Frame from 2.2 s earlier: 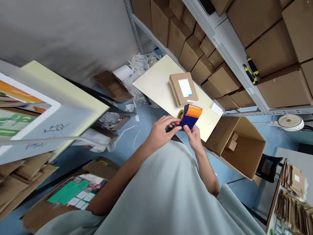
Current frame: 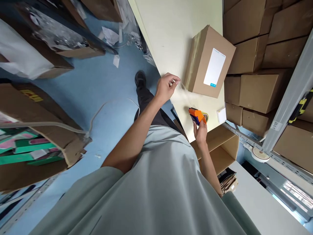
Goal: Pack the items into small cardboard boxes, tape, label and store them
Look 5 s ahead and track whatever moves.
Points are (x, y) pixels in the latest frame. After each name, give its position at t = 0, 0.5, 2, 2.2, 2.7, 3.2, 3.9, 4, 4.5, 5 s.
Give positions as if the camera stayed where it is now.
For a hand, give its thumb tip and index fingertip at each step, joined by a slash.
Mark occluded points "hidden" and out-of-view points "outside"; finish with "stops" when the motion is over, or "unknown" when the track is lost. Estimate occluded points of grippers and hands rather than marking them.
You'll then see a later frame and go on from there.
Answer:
orange and blue tape dispenser: (198, 116) (195, 116) (210, 100) (206, 103) (179, 103) (184, 125) (203, 112) (197, 114) (182, 112) (198, 131)
small labeled cardboard box: (210, 63) (210, 63) (210, 73) (211, 75) (203, 86) (203, 87) (204, 88) (203, 90) (217, 87) (212, 87)
left hand: (180, 81)/(179, 82) (187, 78)/(186, 74) (200, 92)/(193, 82) (197, 91)/(192, 84) (206, 76)/(201, 60) (205, 80)/(199, 60) (209, 82)/(207, 63) (213, 79)/(213, 63) (206, 117)/(208, 106) (202, 113)/(205, 105)
right hand: (194, 122)/(196, 121) (192, 119)/(193, 120) (213, 104)/(212, 105) (209, 110)/(208, 111) (187, 115)/(182, 112) (187, 133)/(187, 131) (208, 120)/(206, 120) (205, 122)/(200, 120) (185, 119)/(182, 115) (200, 136)/(199, 136)

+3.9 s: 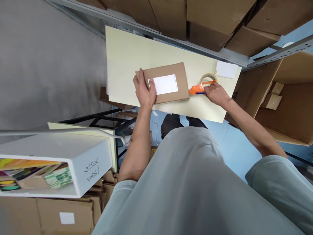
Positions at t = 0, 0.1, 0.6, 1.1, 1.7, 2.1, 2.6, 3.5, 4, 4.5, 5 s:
orange and blue tape dispenser: (202, 86) (198, 94) (187, 105) (217, 104) (198, 85) (208, 58) outside hidden hidden hidden outside
small labeled cardboard box: (163, 84) (164, 86) (158, 78) (160, 79) (161, 82) (156, 86) (139, 94) (162, 81) stops
left hand: (155, 79)/(143, 68) (155, 72)/(145, 61) (189, 98)/(184, 87) (187, 98)/(184, 87) (186, 99)/(185, 88) (189, 88)/(187, 74) unknown
right hand: (205, 91)/(207, 92) (202, 98)/(200, 99) (186, 112)/(184, 110) (216, 110)/(218, 109) (195, 90)/(198, 86) (209, 64)/(217, 54) unknown

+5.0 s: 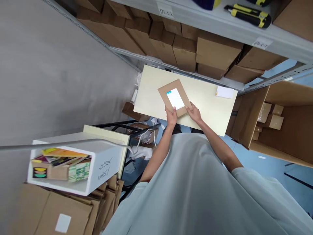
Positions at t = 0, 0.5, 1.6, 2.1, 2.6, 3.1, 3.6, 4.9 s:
small labeled cardboard box: (175, 99) (175, 100) (180, 101) (183, 100) (182, 100) (186, 100) stops
left hand: (176, 106)/(166, 103) (171, 100)/(168, 96) (165, 100)/(166, 98) (173, 97)/(173, 95) (171, 97)/(170, 94) (172, 99)/(173, 92) (174, 101)/(171, 88) (210, 105)/(212, 99)
right hand: (186, 106)/(189, 102) (188, 106)/(193, 104) (193, 107)/(197, 107) (192, 104)/(197, 100) (192, 104)/(196, 100) (196, 103)/(204, 100) (204, 105)/(209, 102) (216, 97)/(212, 95)

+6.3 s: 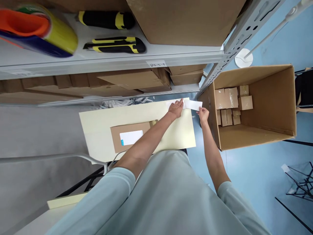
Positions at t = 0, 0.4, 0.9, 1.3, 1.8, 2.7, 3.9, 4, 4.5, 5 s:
white label with yellow mark: (194, 105) (205, 119) (149, 137) (106, 182) (39, 204) (69, 199) (92, 176) (90, 185) (74, 187) (85, 184)
translucent label backing paper: hidden hidden hidden hidden hidden (64, 203) (29, 154) outside hidden hidden
left hand: (183, 114)/(185, 103) (191, 119)/(189, 113) (139, 149)/(146, 145) (78, 188)/(94, 181) (25, 219)/(54, 201) (41, 226)/(53, 220) (39, 161)/(42, 161) (9, 156)/(14, 158) outside/(7, 128) (4, 225)/(27, 194)
right hand: (199, 105)/(199, 110) (206, 122)/(204, 122) (147, 153)/(142, 150) (92, 182)/(117, 177) (4, 217)/(61, 200) (66, 185)/(89, 168) (92, 190)/(101, 187) (85, 194)/(97, 190) (68, 202)/(83, 197) (84, 194)/(94, 192)

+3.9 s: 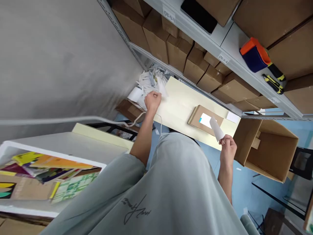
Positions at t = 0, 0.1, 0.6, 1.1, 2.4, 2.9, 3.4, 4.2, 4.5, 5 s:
white label with yellow mark: (217, 129) (216, 134) (210, 129) (222, 131) (221, 127) (216, 128) (206, 133) (213, 126) (213, 127) (214, 131)
translucent label backing paper: (161, 88) (141, 81) hidden hidden hidden hidden hidden hidden hidden hidden
left hand: (160, 96)/(160, 97) (151, 82)/(151, 84) (177, 74)/(176, 71) (217, 128)/(219, 119) (221, 128)/(214, 128) (214, 132)/(209, 131) (202, 129)/(202, 126) (208, 127)/(204, 128) (208, 129)/(203, 129) (206, 130)/(204, 131)
right hand: (225, 137)/(223, 138) (222, 137)/(220, 139) (219, 135)/(217, 138) (230, 136)/(227, 138) (219, 139)/(215, 139) (222, 133)/(220, 135) (211, 141)/(209, 144) (218, 133)/(215, 135) (217, 134)/(213, 135) (225, 132)/(222, 130)

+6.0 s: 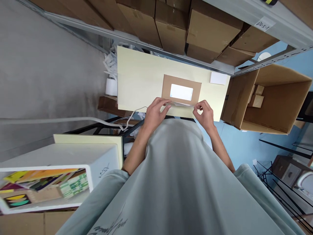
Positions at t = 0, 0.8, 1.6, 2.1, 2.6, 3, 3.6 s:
white label with yellow mark: (182, 105) (185, 105) (181, 94) stops
left hand: (170, 106)/(172, 103) (177, 103)/(176, 105) (170, 95)/(170, 97) (171, 92)/(171, 95) (171, 91)/(171, 95) (171, 92)/(170, 93) (173, 96)/(172, 86)
right hand: (196, 108)/(195, 110) (191, 112)/(193, 114) (190, 98)/(191, 102) (190, 98)/(191, 101) (190, 98)/(190, 100) (191, 98)/(192, 99) (190, 99)/(192, 90)

